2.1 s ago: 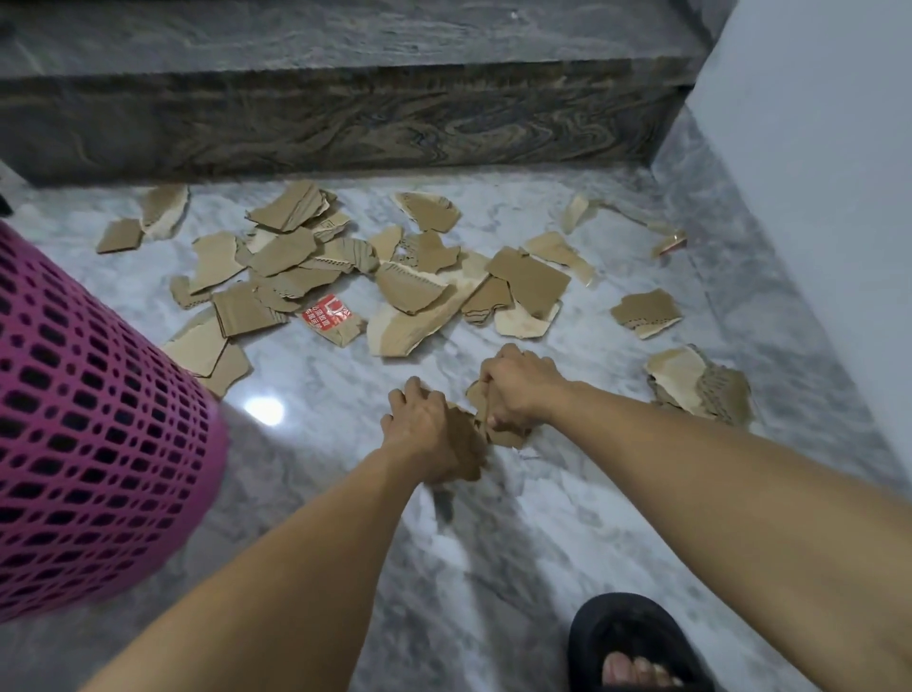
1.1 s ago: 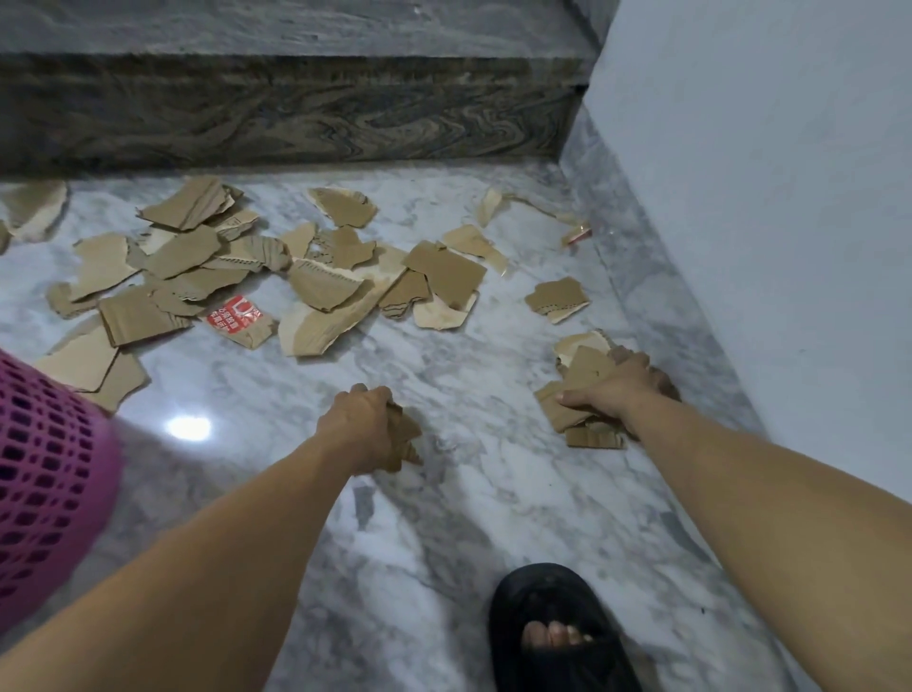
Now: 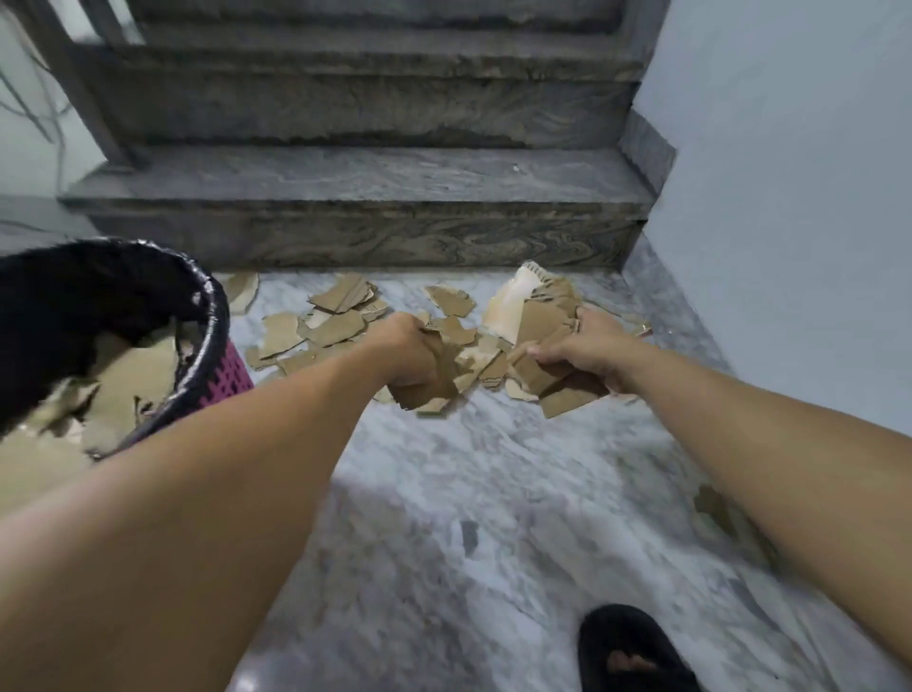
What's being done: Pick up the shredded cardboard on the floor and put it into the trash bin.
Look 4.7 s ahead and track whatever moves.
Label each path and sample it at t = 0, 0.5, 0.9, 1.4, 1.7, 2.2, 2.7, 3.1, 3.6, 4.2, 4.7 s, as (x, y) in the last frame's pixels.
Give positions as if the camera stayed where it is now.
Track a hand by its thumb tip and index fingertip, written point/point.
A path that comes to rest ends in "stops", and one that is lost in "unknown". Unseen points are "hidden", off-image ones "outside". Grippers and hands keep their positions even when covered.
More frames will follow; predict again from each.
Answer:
small bunch of brown cardboard scraps: (428, 374) outside outside hidden hidden hidden hidden hidden hidden hidden hidden
bunch of brown and cream cardboard scraps: (544, 342) (112, 207) (32, 419) hidden hidden hidden hidden hidden hidden hidden hidden
bunch of long and pointed cardboard scraps: (441, 368) (441, 368) (441, 368) (441, 368) (441, 368) (441, 368) (441, 368) (442, 369) (446, 363) (458, 361) (432, 330)
bunch of corrugated cardboard scraps: (518, 359) (518, 359) (518, 359) (518, 359) (518, 359) (518, 359) (518, 359) (518, 359) (542, 361) (507, 391) (510, 352)
left hand: (424, 366)/(421, 358) outside outside (391, 353)/(389, 343) (447, 441)/(441, 431) (436, 420)/(428, 405) (433, 374)/(372, 368) (454, 383)/(395, 376) (454, 378)/(416, 367) (464, 365)/(432, 359) (445, 336)/(423, 337)
right hand: (523, 354)/(539, 330) (63, 228)/(136, 212) (148, 292)/(212, 286) (524, 370)/(542, 360) (539, 462)/(538, 445) (521, 449)/(516, 448) (539, 338)/(526, 338) (595, 373)/(598, 353) (546, 339)/(562, 345) (490, 369)/(514, 358) (503, 337)/(508, 327)

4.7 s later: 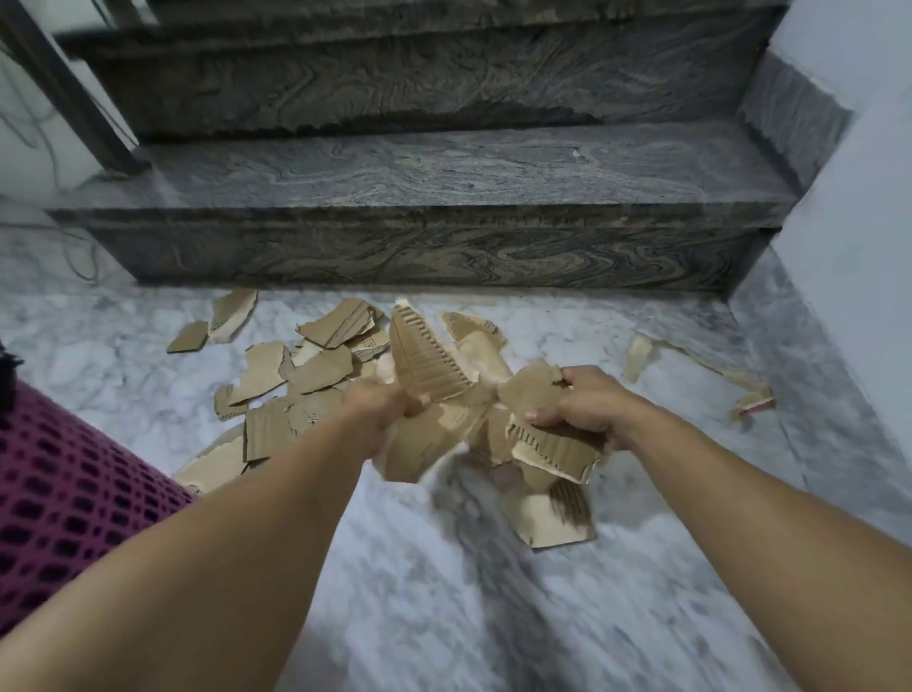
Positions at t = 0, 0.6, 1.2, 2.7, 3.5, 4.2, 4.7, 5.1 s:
bunch of long and pointed cardboard scraps: (428, 392) outside outside hidden hidden hidden hidden hidden
bunch of corrugated cardboard scraps: (542, 425) (198, 223) outside hidden hidden hidden hidden hidden
bunch of pale cardboard scraps and tape: (603, 406) (603, 406) (603, 406) (603, 406) (603, 406) (603, 406) (563, 464) (546, 507)
left hand: (437, 411)/(413, 404) outside outside outside (488, 411)/(469, 374) (478, 412)/(475, 384) (473, 424)/(441, 399) (352, 439)/(292, 418)
right hand: (523, 419)/(535, 397) (143, 204)/(151, 192) outside (5, 325)/(67, 329) (657, 359)/(668, 360) (616, 377)/(598, 373) (541, 462)/(560, 397) (533, 513)/(534, 443)

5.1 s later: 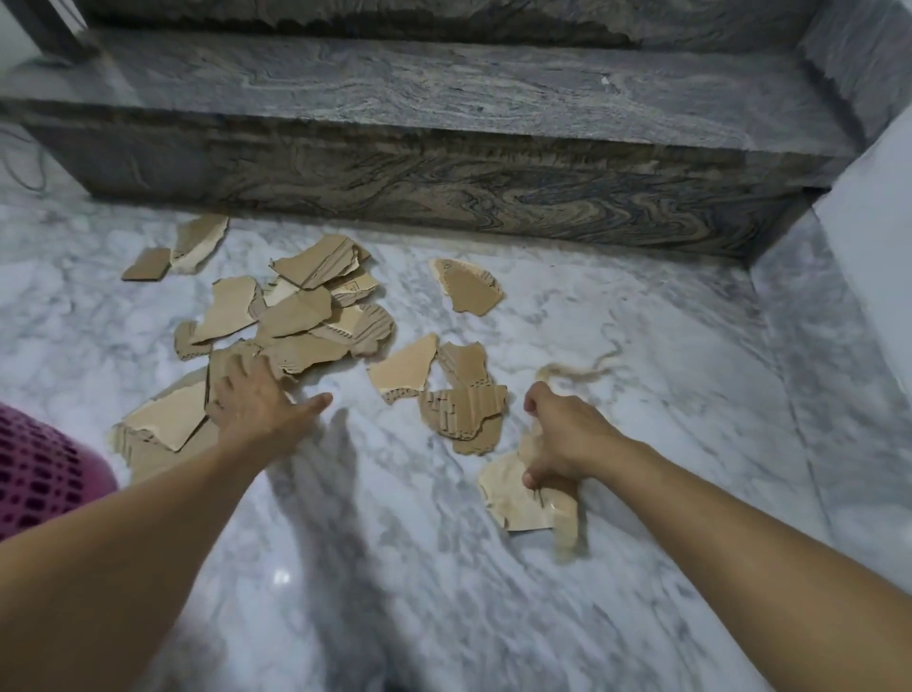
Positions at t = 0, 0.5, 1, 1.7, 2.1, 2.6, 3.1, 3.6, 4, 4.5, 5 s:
pink perforated trash bin with black liner: (40, 464) (40, 464) (40, 464) (40, 464) (40, 464) (40, 464) (40, 464) outside outside outside outside
bunch of flat cardboard scraps: (171, 421) (187, 409) (232, 422) (306, 420) (285, 376) outside hidden hidden hidden hidden hidden
bunch of pale cardboard scraps and tape: (534, 482) (505, 465) (449, 407) (422, 404) (402, 352) outside hidden hidden hidden hidden hidden
left hand: (328, 393)/(262, 365) (244, 425)/(150, 425) (276, 424)/(178, 423) (308, 399)/(284, 415) (273, 382)/(262, 376) outside outside outside outside outside (33, 204)/(38, 172)
right hand: (520, 486)/(528, 412) (500, 516)/(500, 429) (444, 418)/(465, 356) (411, 425)/(447, 362) (395, 359)/(414, 306) outside outside outside outside outside (268, 209)/(269, 202)

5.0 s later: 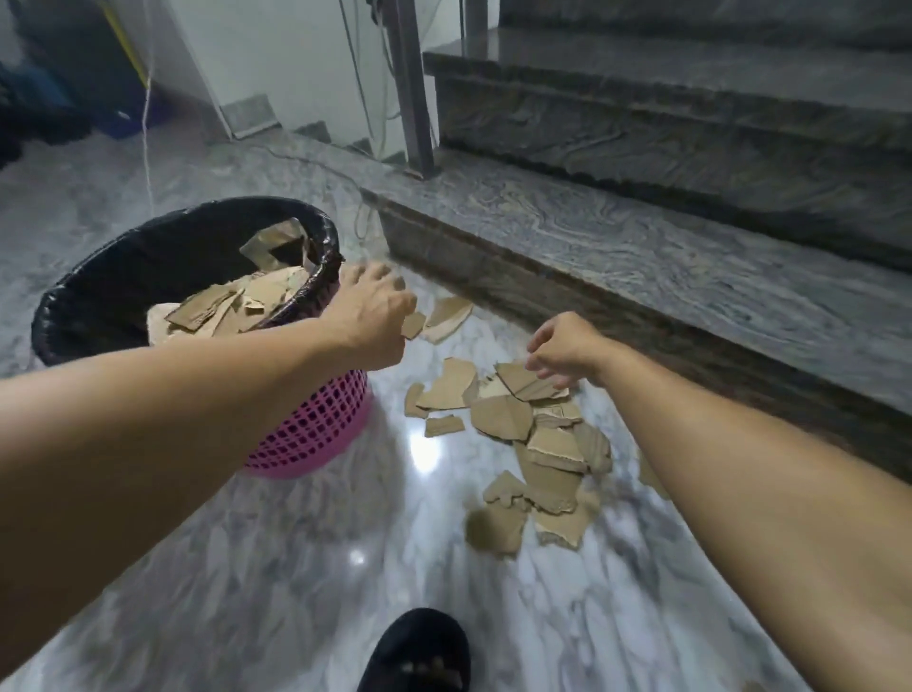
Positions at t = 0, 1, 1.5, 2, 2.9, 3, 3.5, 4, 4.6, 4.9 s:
bunch of tan cardboard scraps: (450, 385) (450, 385) (492, 406) (511, 407) (527, 467) (524, 465) (474, 363) (240, 193) (171, 340) hidden
bunch of ribbed and printed cardboard scraps: (534, 385) (531, 383) (579, 404) (630, 401) (615, 482) (619, 479) (592, 384) (393, 183) (222, 305) hidden
left hand: (397, 334)/(404, 308) (461, 416)/(421, 390) (469, 411)/(457, 397) (522, 416)/(516, 411) (534, 485)/(530, 462) (536, 484)/(526, 466) (492, 377)/(472, 359) (255, 206)/(245, 192) (168, 288)/(107, 282) (313, 246)/(293, 228)
right hand: (527, 365)/(528, 358) (527, 389)/(557, 365) (581, 407)/(582, 405) (629, 402)/(644, 387) (605, 496)/(624, 464) (608, 492)/(626, 457) (585, 399)/(591, 376) (378, 191)/(391, 172) (259, 233)/(277, 221) (388, 254)/(400, 249)

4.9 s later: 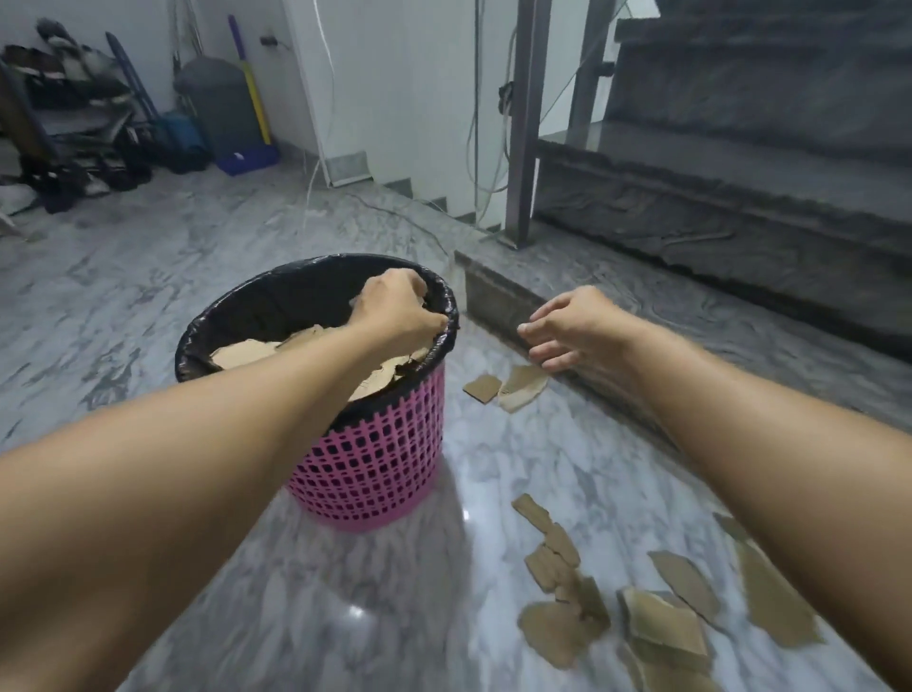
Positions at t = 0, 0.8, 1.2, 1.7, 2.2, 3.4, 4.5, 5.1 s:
bunch of small dark cardboard scraps: (559, 596) (572, 616) (580, 597) (590, 596) (584, 591) (547, 578) (511, 391) (488, 372)
bunch of thick torn cardboard scraps: (667, 639) (675, 646) (650, 633) (648, 632) (646, 642) (737, 570) (609, 426) (528, 385)
left hand: (449, 318)/(429, 296) (567, 622)/(598, 554) (566, 634)/(579, 570) (567, 615)/(574, 570) (566, 622)/(567, 589) (545, 575)/(536, 576) (513, 391)/(511, 394) (483, 383)/(475, 379)
right hand: (517, 334)/(527, 330) (671, 671)/(673, 558) (649, 678)/(653, 589) outside/(652, 591) (640, 681)/(666, 611) (715, 586)/(761, 572) (609, 450)/(621, 440) (518, 374)/(516, 369)

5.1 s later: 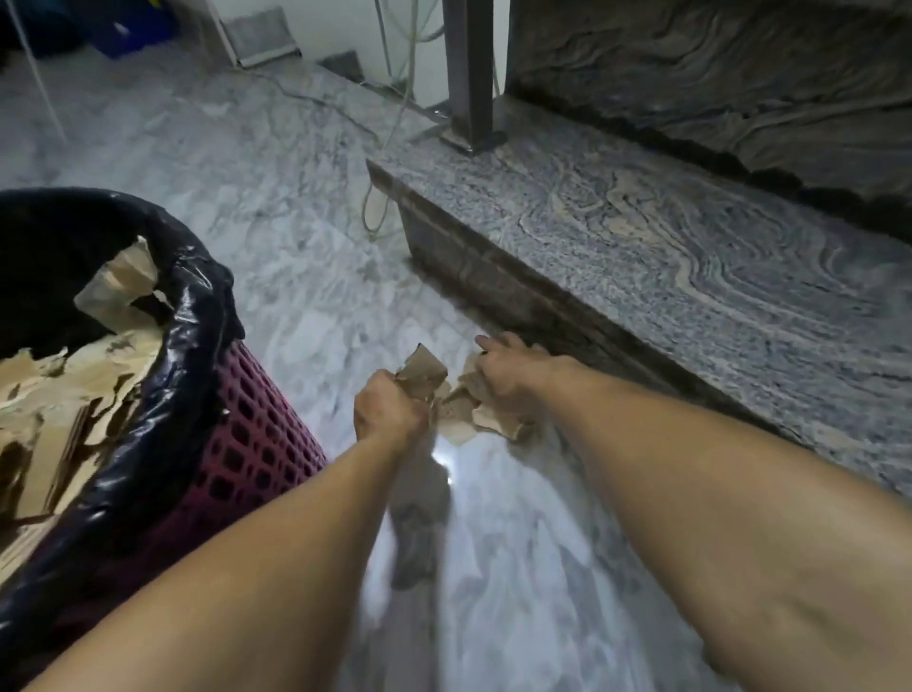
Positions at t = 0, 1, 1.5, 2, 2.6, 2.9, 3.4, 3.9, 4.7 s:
bunch of small dark cardboard scraps: (419, 380) (509, 446) (579, 498) (523, 428) outside outside outside hidden hidden
bunch of thick torn cardboard scraps: (484, 402) (657, 522) (677, 624) (637, 491) (24, 142) outside outside hidden hidden
right hand: (469, 379)/(471, 363) (681, 545)/(697, 519) (717, 658)/(726, 628) (616, 535)/(633, 498) outside/(101, 94) outside outside outside/(13, 393) (122, 541)/(97, 413)

